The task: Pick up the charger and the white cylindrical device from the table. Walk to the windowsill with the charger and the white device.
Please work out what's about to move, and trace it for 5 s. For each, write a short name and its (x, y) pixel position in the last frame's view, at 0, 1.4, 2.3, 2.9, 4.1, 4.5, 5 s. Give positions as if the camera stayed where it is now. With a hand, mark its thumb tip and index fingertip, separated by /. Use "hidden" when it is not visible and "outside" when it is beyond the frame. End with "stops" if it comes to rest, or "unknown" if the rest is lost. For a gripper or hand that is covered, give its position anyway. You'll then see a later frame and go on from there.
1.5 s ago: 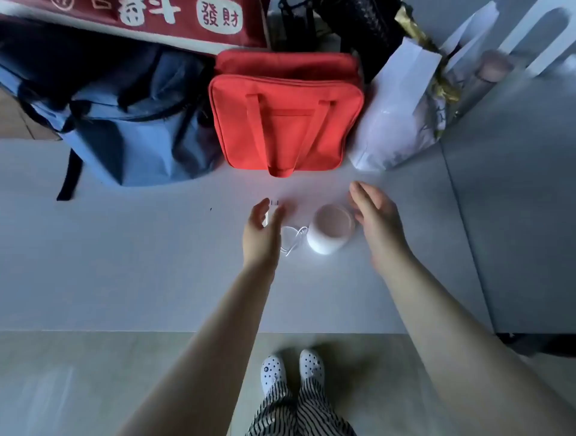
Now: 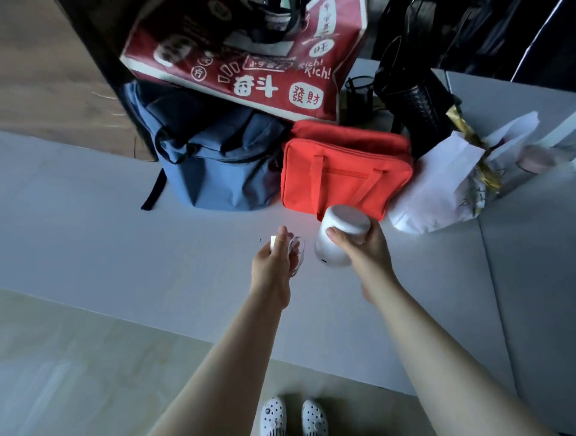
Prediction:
white charger with cable: (276, 244) outside outside outside outside outside outside
white cylindrical device: (341, 236) outside outside outside outside outside outside
left hand: (285, 228)/(295, 241) outside outside outside outside outside outside
right hand: (327, 231)/(347, 215) outside outside outside outside outside outside

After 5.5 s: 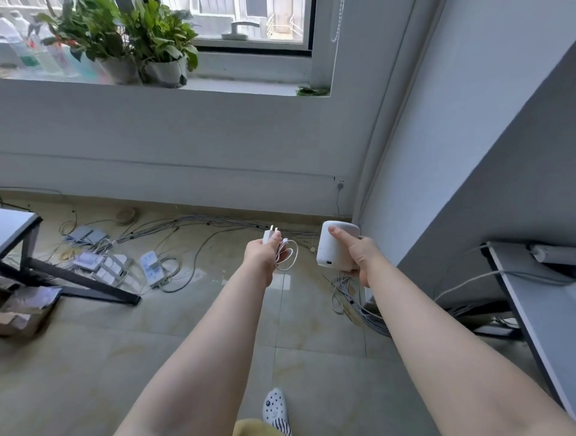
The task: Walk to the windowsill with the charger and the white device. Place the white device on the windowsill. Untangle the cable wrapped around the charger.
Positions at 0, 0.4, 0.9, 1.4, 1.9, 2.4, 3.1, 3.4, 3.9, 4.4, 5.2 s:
white charger with cable: (270, 238) (248, 204) (233, 152) (230, 112) (223, 92) (212, 73) (214, 75) (216, 73) (218, 71) (216, 61) (215, 57)
white cylindrical device: (337, 245) (304, 196) (275, 129) (267, 88) (246, 70) (224, 48) (231, 43) (235, 47) (236, 48) (221, 24) (221, 24)
left hand: (279, 232)/(281, 241) (256, 200)/(258, 205) (238, 148)/(243, 155) (235, 109)/(238, 113) (227, 91)/(230, 94) (215, 71)/(217, 74) (213, 68)/(218, 74) (215, 68)/(219, 72) (217, 66)/(221, 69) (214, 55)/(221, 58) (220, 58)/(222, 56)
right hand: (330, 227)/(341, 237) (306, 191)/(316, 203) (276, 135)/(285, 147) (266, 97)/(275, 111) (251, 81)/(258, 94) (237, 62)/(246, 72) (238, 66)/(253, 63) (242, 70)/(256, 67) (242, 74)/(257, 66) (228, 53)/(229, 55) (224, 52)/(225, 50)

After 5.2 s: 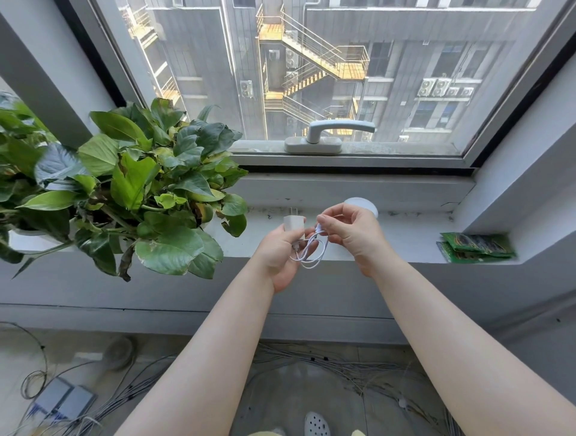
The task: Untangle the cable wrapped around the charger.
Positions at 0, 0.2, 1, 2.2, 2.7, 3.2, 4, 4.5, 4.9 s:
white charger with cable: (294, 225) (290, 222) (285, 223) (269, 216) (274, 210) (260, 194) (296, 208) (279, 201) (290, 196)
left hand: (307, 229)/(309, 221) (302, 225)/(306, 219) (309, 226)/(302, 215) (289, 220)/(279, 207) (289, 212)/(284, 204) (258, 184)/(270, 192) (335, 229)/(301, 207) (316, 209)/(285, 197) (321, 218)/(304, 200)
right hand: (318, 218)/(322, 218) (322, 232)/(310, 217) (314, 228)/(313, 219) (319, 222)/(322, 218) (336, 199)/(343, 196) (399, 182)/(399, 184) (360, 177)/(363, 182) (348, 184)/(350, 187) (336, 219)/(316, 208)

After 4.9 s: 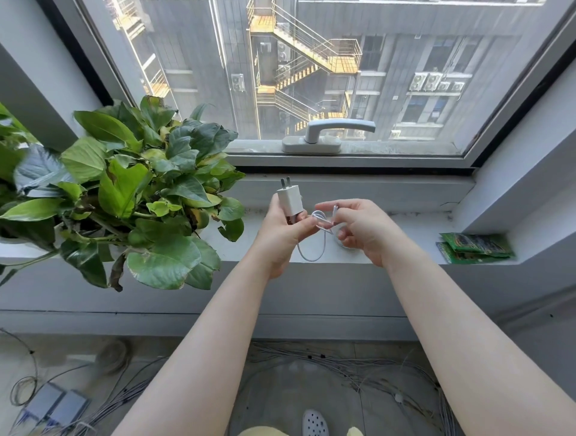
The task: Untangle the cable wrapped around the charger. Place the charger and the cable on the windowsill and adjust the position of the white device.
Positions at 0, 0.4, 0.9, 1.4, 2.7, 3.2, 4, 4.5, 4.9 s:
white charger with cable: (290, 200) (277, 199) (268, 199) (283, 200) (274, 218) (278, 222) stops
white cylindrical device: (347, 234) (347, 234) (347, 234) (347, 234) (347, 234) (347, 234) (347, 234) (356, 221) (353, 219)
left hand: (323, 223)/(305, 204) (299, 217)/(288, 197) (289, 215)/(280, 199) (304, 222)/(302, 197) (273, 219)/(265, 219) (273, 221)/(266, 222) (349, 199)/(337, 197) (360, 210)/(354, 201) (361, 219)/(351, 200)
right hand: (337, 223)/(316, 211) (326, 218)/(326, 219) (366, 176)/(368, 183) (319, 212)/(309, 218) (316, 224)/(307, 221) (325, 229)/(317, 222) (377, 199)/(378, 201) (366, 210)/(360, 209) (364, 205)/(357, 205)

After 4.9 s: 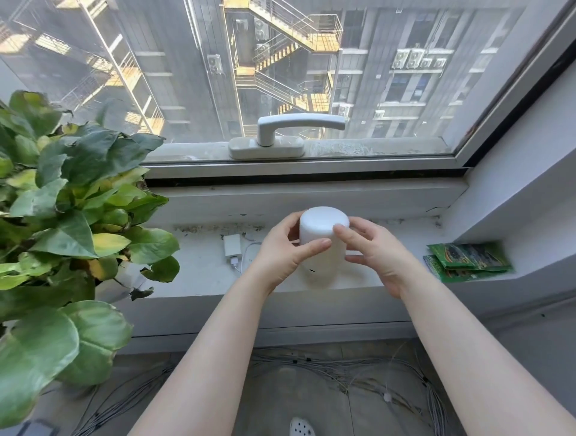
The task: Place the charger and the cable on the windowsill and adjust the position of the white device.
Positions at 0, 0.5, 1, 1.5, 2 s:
white cylindrical device: (323, 240) (325, 240) (340, 249) (328, 231) (325, 232)
left hand: (331, 243)/(319, 215) (323, 211)/(318, 236) (321, 233)/(316, 214) (326, 221)/(323, 236) (322, 227)/(311, 241)
right hand: (334, 226)/(327, 222) (333, 231)/(321, 238) (334, 229)/(338, 231) (347, 223)/(339, 213) (338, 217)/(335, 213)

